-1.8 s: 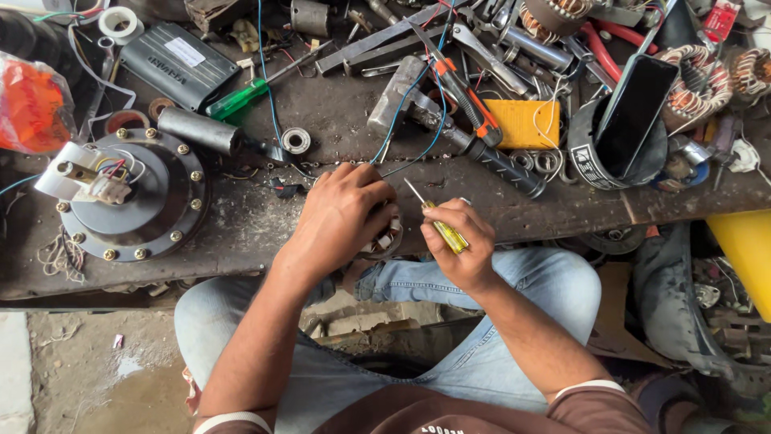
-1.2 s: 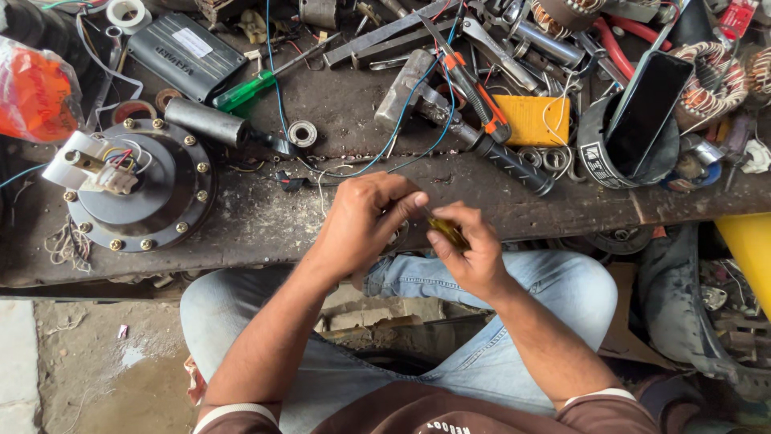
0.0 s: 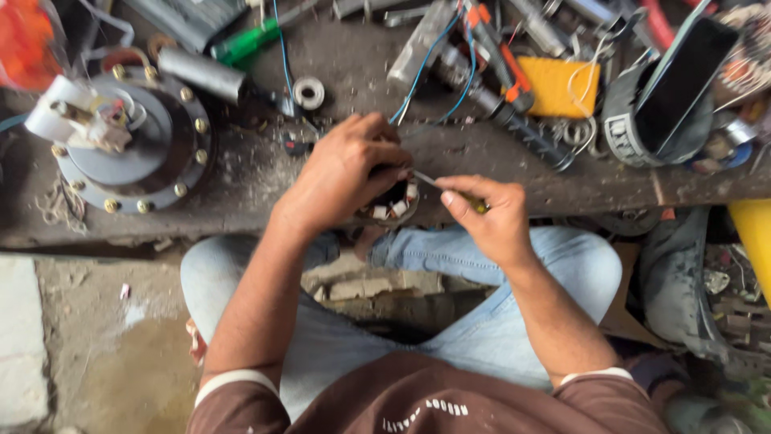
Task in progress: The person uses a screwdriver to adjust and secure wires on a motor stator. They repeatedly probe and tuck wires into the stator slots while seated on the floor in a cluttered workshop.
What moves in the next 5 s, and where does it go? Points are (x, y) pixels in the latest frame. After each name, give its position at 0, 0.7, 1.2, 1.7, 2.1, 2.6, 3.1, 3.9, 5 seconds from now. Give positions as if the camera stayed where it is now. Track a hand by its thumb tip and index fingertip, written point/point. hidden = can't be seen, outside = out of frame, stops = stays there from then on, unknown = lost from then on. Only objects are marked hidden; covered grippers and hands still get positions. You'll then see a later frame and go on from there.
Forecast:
yellow-handled screwdriver: (464, 198) (454, 193) (455, 195) (455, 201) (465, 193) (471, 181) (470, 185) (457, 182) (471, 139)
left hand: (401, 177)/(405, 161) (404, 168)/(406, 157) (408, 174)/(406, 160) (405, 177)/(406, 164) (412, 175)/(408, 166) (410, 176)/(415, 162) (409, 171)/(410, 164) (404, 161)/(398, 154) (402, 147)/(397, 140)
right hand: (445, 196)/(441, 182) (436, 190)/(435, 175) (440, 193)/(437, 178) (437, 200)/(433, 182) (453, 197)/(444, 185) (466, 185)/(454, 171) (456, 191)/(447, 176) (443, 183)/(444, 177) (458, 156)/(478, 130)

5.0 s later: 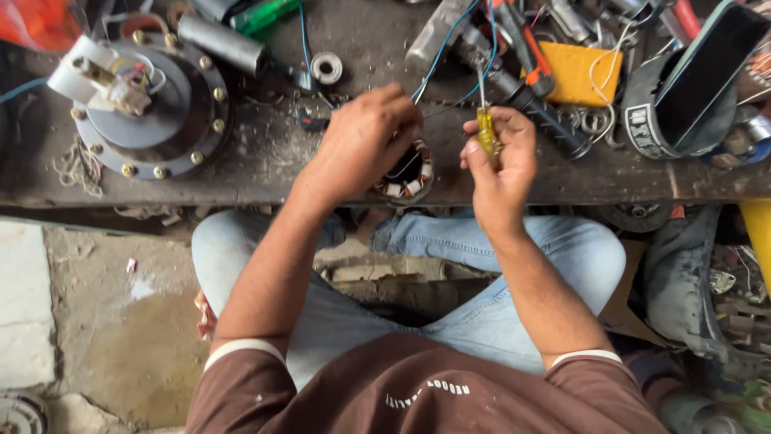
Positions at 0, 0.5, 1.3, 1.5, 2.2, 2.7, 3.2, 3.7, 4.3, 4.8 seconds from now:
yellow-handled screwdriver: (485, 127) (477, 170) (464, 186) (455, 184) (454, 177) (449, 169) (452, 165) (457, 166) (460, 167) (452, 166)
left hand: (415, 131)/(410, 124) (417, 154)/(413, 142) (415, 150)/(421, 135) (416, 142)/(422, 131) (415, 137)/(423, 123) (417, 140)/(418, 130) (426, 152)/(419, 130) (427, 145)/(425, 131) (424, 161)/(424, 144) (421, 148)/(418, 135)
right hand: (471, 143)/(493, 117) (470, 164)/(469, 158) (453, 176)/(459, 166) (443, 179)/(451, 169) (445, 180)/(453, 167) (436, 163)/(446, 158) (438, 155)/(445, 151) (440, 160)/(448, 151) (440, 167)/(445, 156) (438, 161)/(447, 146)

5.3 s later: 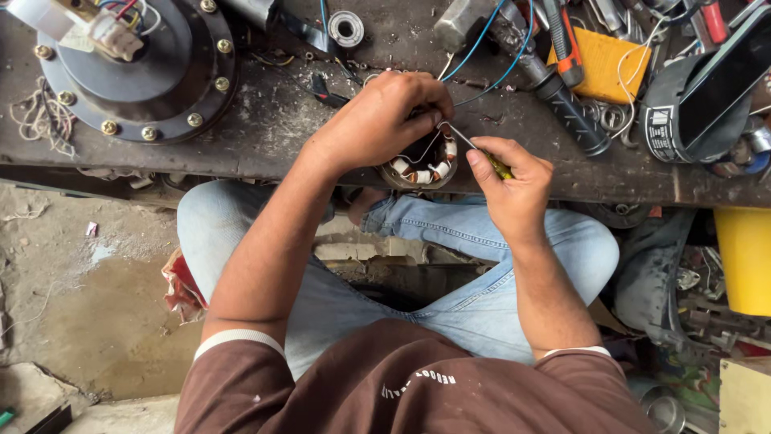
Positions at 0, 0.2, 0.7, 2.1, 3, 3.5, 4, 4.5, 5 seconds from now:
yellow-handled screwdriver: (489, 159) (487, 159) (483, 160) (473, 151) (478, 152) (478, 153) (478, 155) (483, 148) (487, 151)
small motor stator with lead wires: (418, 154) (418, 153) (420, 154) (418, 149) (425, 156) (425, 151) (425, 154) (432, 142) (417, 161)
left hand: (432, 123)/(441, 111) (433, 121)/(443, 109) (440, 116)/(439, 90) (443, 124)/(437, 110) (453, 153)/(443, 117) (450, 185)/(427, 111) (440, 187)/(429, 94) (436, 183)/(438, 106) (410, 202)/(438, 129)
right hand: (470, 154)/(475, 141) (468, 151)/(473, 140) (465, 143)/(471, 134) (458, 138)/(467, 124) (461, 141)/(465, 124) (462, 140)/(468, 131) (459, 136)/(465, 138) (465, 129)/(478, 143) (479, 109)/(485, 133)

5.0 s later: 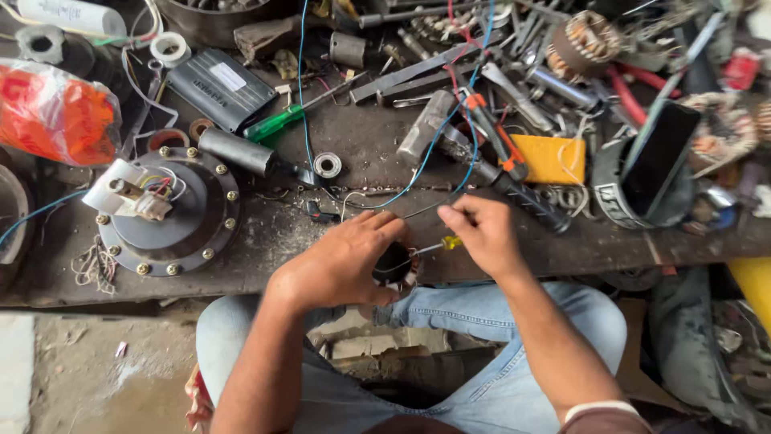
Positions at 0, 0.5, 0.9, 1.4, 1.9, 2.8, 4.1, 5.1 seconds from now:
yellow-handled screwdriver: (455, 241) (471, 230) (456, 234) (448, 240) (446, 242) (459, 226) (452, 242) (438, 237)
small motor stator with lead wires: (390, 264) (385, 247) (385, 247) (383, 250) (384, 253) (384, 250) (382, 240) (378, 235)
left hand: (390, 300)/(403, 236) (377, 279)/(383, 233) (397, 255)/(396, 246) (393, 252)/(394, 244) (393, 253)/(390, 246) (390, 249)/(385, 241) (400, 268)/(357, 226) (390, 268)/(363, 217)
right hand: (441, 208)/(451, 226) (445, 232)/(455, 218) (433, 245)/(432, 236) (425, 250)/(429, 238) (425, 251)/(436, 238) (432, 229)/(447, 219) (420, 250)/(437, 232) (406, 263)/(426, 234)

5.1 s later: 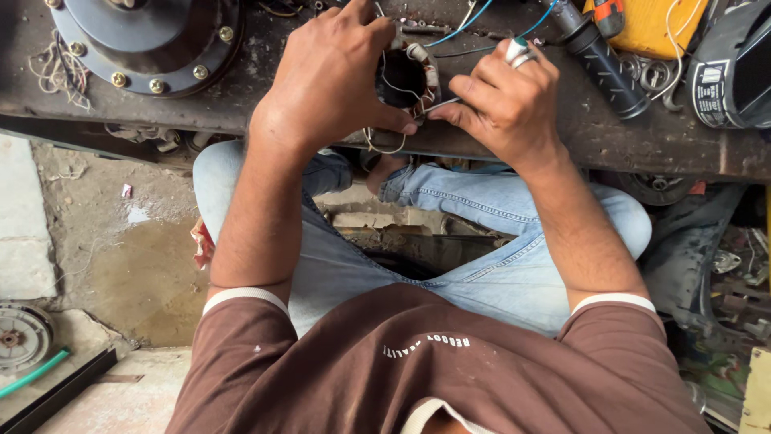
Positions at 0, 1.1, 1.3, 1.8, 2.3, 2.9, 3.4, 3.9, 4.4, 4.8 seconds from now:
yellow-handled screwdriver: (476, 96) (469, 61) (471, 60) (460, 54) (455, 69) (503, 86) (498, 83) (497, 87) (512, 75) (518, 65)
small motor stator with lead wires: (399, 81) (414, 68) (400, 79) (406, 71) (405, 74) (410, 101) (407, 101) (409, 92) (415, 87) (402, 88)
left hand: (406, 129)/(383, 49) (426, 114)/(399, 22) (420, 96)/(408, 69) (420, 91)/(424, 60) (433, 110)/(416, 71) (434, 111)/(416, 80) (427, 97)/(433, 83) (417, 107)/(419, 92) (425, 136)/(428, 90) (423, 137)/(400, 86)
right hand: (427, 124)/(460, 91) (443, 48)/(477, 75) (443, 30)/(478, 69) (439, 49)/(465, 66) (416, 55)/(449, 71) (480, 43)/(493, 65) (476, 37)/(494, 68) (468, 44)/(488, 72) (488, 27)/(498, 61) (492, 30)/(502, 59)

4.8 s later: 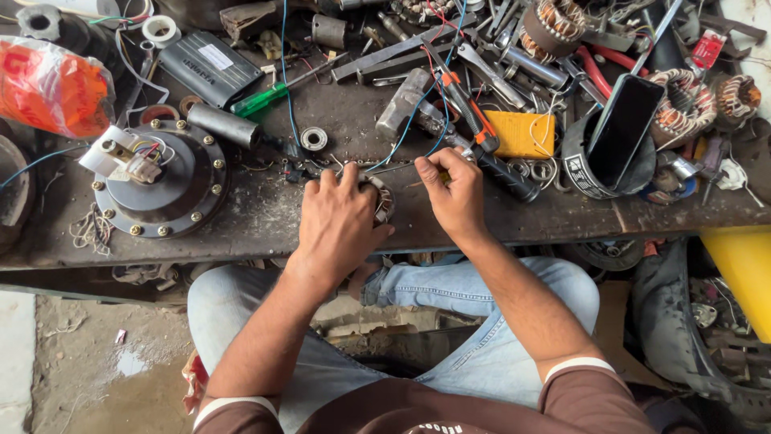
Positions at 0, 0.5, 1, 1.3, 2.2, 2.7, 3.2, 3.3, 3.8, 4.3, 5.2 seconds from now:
yellow-handled screwdriver: (441, 177) (443, 178) (439, 189) (462, 200) (431, 212) (429, 200) (432, 200) (431, 188) (414, 208) (419, 208) (440, 250)
small motor stator with lead wires: (366, 205) (353, 222) (352, 224) (356, 224) (361, 226) (366, 226) (367, 224) (368, 224) (367, 227) (368, 224) (366, 230)
left hand: (388, 235)/(365, 204) (368, 216)/(342, 189) (370, 210)/(370, 202) (368, 218)/(375, 202) (366, 259)/(366, 195) (380, 224)/(378, 202) (379, 214)/(379, 201) (379, 215)/(380, 202) (376, 209)/(378, 198) (375, 210)/(382, 196) (371, 208)/(373, 197)
right hand: (416, 161)/(431, 175) (429, 157)/(430, 168) (434, 166)/(431, 180) (479, 163)/(447, 189) (420, 212)/(425, 190) (422, 214)/(432, 172) (422, 206)/(417, 186) (423, 209)/(419, 190) (412, 213)/(413, 202) (412, 211)/(411, 190) (430, 246)/(424, 232)

